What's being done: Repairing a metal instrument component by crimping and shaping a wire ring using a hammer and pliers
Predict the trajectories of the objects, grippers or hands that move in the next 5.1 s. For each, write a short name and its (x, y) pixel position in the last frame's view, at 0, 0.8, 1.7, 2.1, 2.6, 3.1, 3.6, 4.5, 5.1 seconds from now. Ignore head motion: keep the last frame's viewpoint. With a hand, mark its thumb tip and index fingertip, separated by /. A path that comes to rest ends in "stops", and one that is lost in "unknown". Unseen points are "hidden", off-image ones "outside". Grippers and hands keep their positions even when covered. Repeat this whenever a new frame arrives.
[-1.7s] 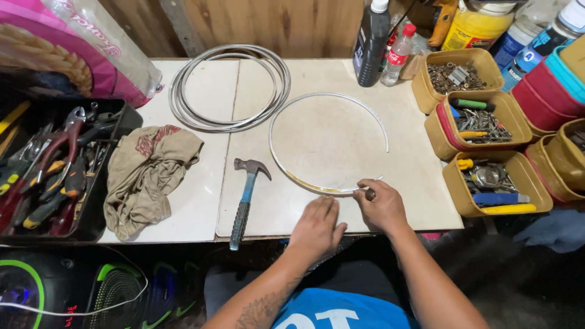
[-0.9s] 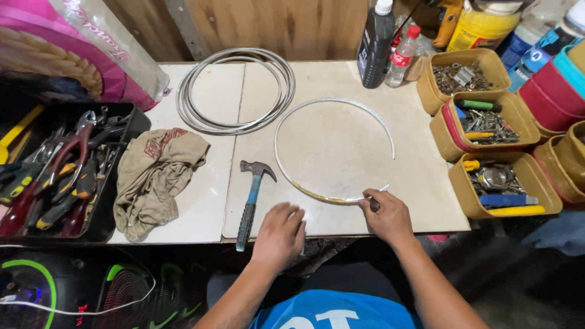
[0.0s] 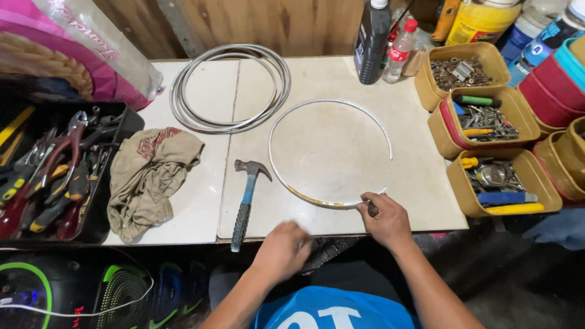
claw hammer with blue and black handle: (247, 199) (247, 199) (247, 199) (247, 199) (247, 199) (246, 201) (249, 206) (281, 194) (297, 200)
red and black screwdriver: (372, 209) (377, 205) (374, 206) (374, 206) (407, 195) (327, 186) (323, 185) stops
left hand: (309, 247)/(306, 244) (334, 243)/(341, 225) (312, 200)/(311, 201) (310, 200)/(308, 205) (283, 198)/(282, 188) (253, 213)/(246, 194) (251, 222)/(250, 202) (279, 208)/(282, 183) (291, 226)/(295, 193)
right hand: (359, 205)/(362, 198) (365, 201)/(368, 192) (361, 202)/(366, 193) (360, 202)/(365, 193) (393, 201)/(402, 181) (320, 197)/(326, 176) (314, 197)/(321, 176) (313, 198)/(320, 179) (314, 202)/(317, 189)

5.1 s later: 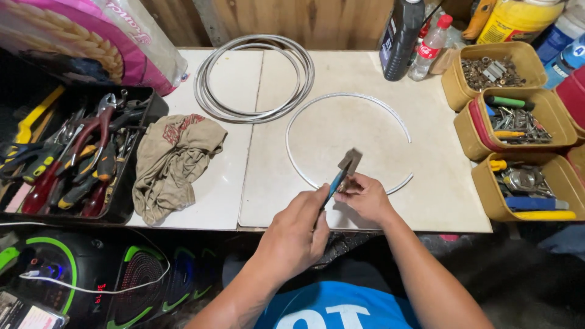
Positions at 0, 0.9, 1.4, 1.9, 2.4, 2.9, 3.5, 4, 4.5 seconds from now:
claw hammer with blue and black handle: (329, 194) (258, 195) stops
red and black screwdriver: (345, 186) (344, 186) (344, 186) (343, 187) (359, 186) (350, 188) (344, 183) stops
left hand: (323, 219)/(328, 186) (329, 199)/(323, 183) stops
right hand: (336, 198)/(339, 185) (340, 190)/(341, 181) (344, 176)/(340, 176) (342, 172)/(340, 170) (360, 188)/(361, 176) (348, 194)/(349, 181) (340, 190)/(343, 181) (342, 179)/(343, 172) (338, 195)/(342, 180)

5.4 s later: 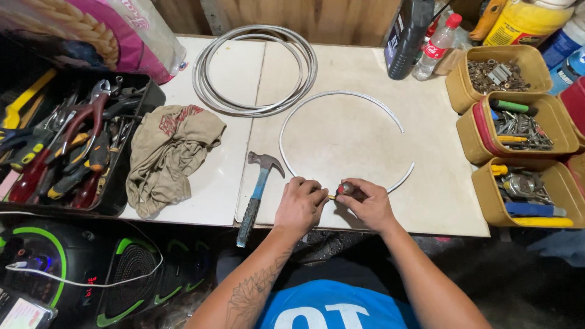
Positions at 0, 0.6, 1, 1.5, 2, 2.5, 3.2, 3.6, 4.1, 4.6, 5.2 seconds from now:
red and black screwdriver: (344, 189) (335, 183) (339, 177) (344, 179) (344, 180) (345, 181) (354, 175) (357, 184) (356, 187) (350, 191) (355, 189)
left hand: (327, 196)/(326, 195) (327, 197)/(325, 196) (328, 197)/(326, 195) (326, 196)/(327, 192) (331, 198)/(327, 199) (327, 197)/(327, 199) (319, 244)/(320, 243) (331, 209)/(332, 198) (334, 202)/(334, 196) stops
right hand: (336, 199)/(342, 183) (330, 192)/(333, 179) (334, 181)/(338, 174) (339, 180)/(345, 173) (340, 184)/(346, 176) (341, 184)/(346, 175) (350, 178)/(352, 173) (350, 191)/(355, 178) (346, 194)/(353, 183) (342, 202)/(347, 189) (349, 197)/(354, 183)

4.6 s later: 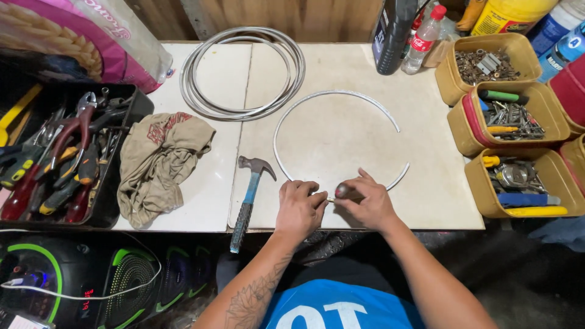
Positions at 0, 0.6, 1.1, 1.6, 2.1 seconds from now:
red and black screwdriver: (342, 191) (347, 188) (346, 191) (343, 181) (404, 195)
right hand: (335, 202)/(338, 189) (341, 196)/(347, 182) (338, 201)/(342, 189) (336, 188)/(345, 183) (394, 202)/(398, 188)

